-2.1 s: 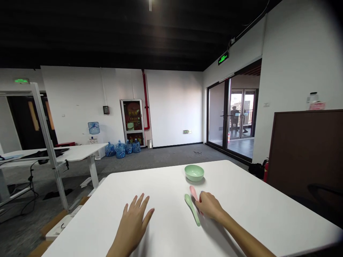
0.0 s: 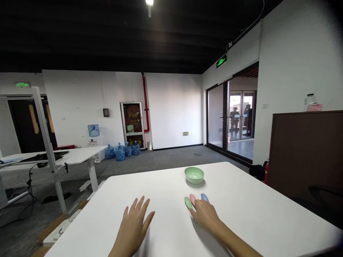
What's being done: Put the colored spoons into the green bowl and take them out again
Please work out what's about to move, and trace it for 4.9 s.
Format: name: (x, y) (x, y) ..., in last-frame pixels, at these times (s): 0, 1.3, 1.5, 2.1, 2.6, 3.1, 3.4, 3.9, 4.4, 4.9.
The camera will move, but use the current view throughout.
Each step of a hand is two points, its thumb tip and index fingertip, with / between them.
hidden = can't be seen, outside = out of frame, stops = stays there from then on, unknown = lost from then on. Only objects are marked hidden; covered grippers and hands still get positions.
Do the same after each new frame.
green plastic spoon: (190, 205) (223, 197) (224, 198) (225, 199) (231, 204) stops
right hand: (195, 209)/(193, 207) (229, 201)/(230, 206) (230, 202)/(231, 205) (230, 204)/(231, 208) (218, 192)/(219, 191) (208, 204)/(209, 193) (209, 204)/(209, 193) (209, 204)/(209, 193) (201, 196)/(203, 200) (201, 210)/(199, 211)

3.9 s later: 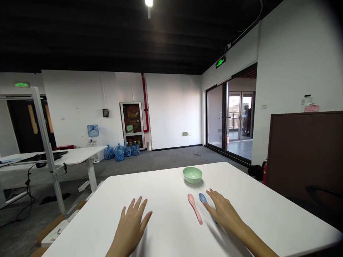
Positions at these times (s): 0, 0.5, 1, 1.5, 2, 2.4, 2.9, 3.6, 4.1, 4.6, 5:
pink plastic spoon: (195, 208) (195, 208) (193, 202) (191, 197) (193, 171) (191, 173) (193, 175) (194, 178) stops
right hand: (205, 203)/(206, 193) (198, 195)/(200, 200) (198, 210)/(197, 210) (198, 204)/(197, 209) (196, 174)/(199, 179) (191, 171)/(197, 173) unknown

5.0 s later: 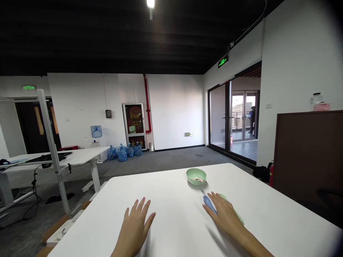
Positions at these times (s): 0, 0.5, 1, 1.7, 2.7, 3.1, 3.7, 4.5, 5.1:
pink plastic spoon: (199, 180) (199, 180) (196, 178) (194, 173) (215, 201) (215, 203) stops
blue plastic spoon: (210, 204) (210, 204) (210, 204) (210, 204) (210, 204) (210, 204) (210, 204) (209, 203) (196, 202)
right hand: (206, 205)/(207, 196) (201, 186)/(201, 183) (197, 177)/(199, 175) (195, 173)/(199, 175) (223, 206)/(224, 216) (218, 206)/(222, 216) (223, 208)/(222, 217) (218, 211)/(212, 202) (203, 207)/(203, 211)

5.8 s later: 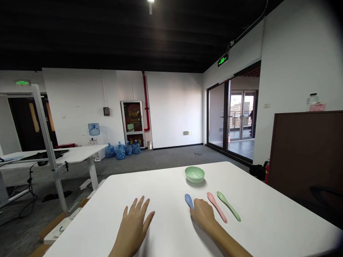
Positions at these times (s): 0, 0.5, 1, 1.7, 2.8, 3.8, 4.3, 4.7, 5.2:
blue plastic spoon: (190, 202) (190, 204) (193, 208) stops
right hand: (196, 208)/(196, 212) (194, 201)/(197, 209) (202, 185)/(203, 185) (207, 191)/(209, 181) (208, 194)/(210, 185) stops

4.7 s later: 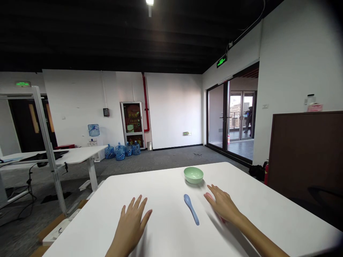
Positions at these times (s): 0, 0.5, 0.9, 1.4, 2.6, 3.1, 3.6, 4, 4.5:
pink plastic spoon: (221, 216) (221, 216) (221, 216) (211, 201) (193, 170) (192, 175) (194, 177) stops
right hand: (207, 195)/(208, 186) (207, 194)/(208, 186) (212, 192)/(215, 197) (212, 202)/(215, 207) (197, 173)/(199, 176) (192, 175)/(197, 174) unknown

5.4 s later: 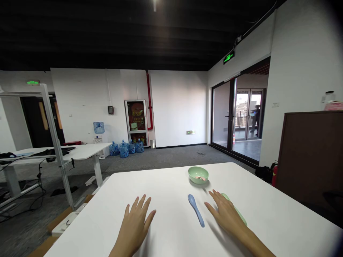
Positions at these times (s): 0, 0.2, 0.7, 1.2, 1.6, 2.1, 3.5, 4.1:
pink plastic spoon: (201, 178) (201, 178) (201, 178) (198, 177) (199, 177) (205, 171) (235, 201) (235, 200)
right hand: (208, 204)/(209, 193) (207, 203)/(209, 193) (205, 190)/(205, 186) (199, 174)/(202, 174) (197, 177)/(201, 174) (210, 174)/(212, 179) (244, 207)/(248, 217) (245, 208)/(248, 217)

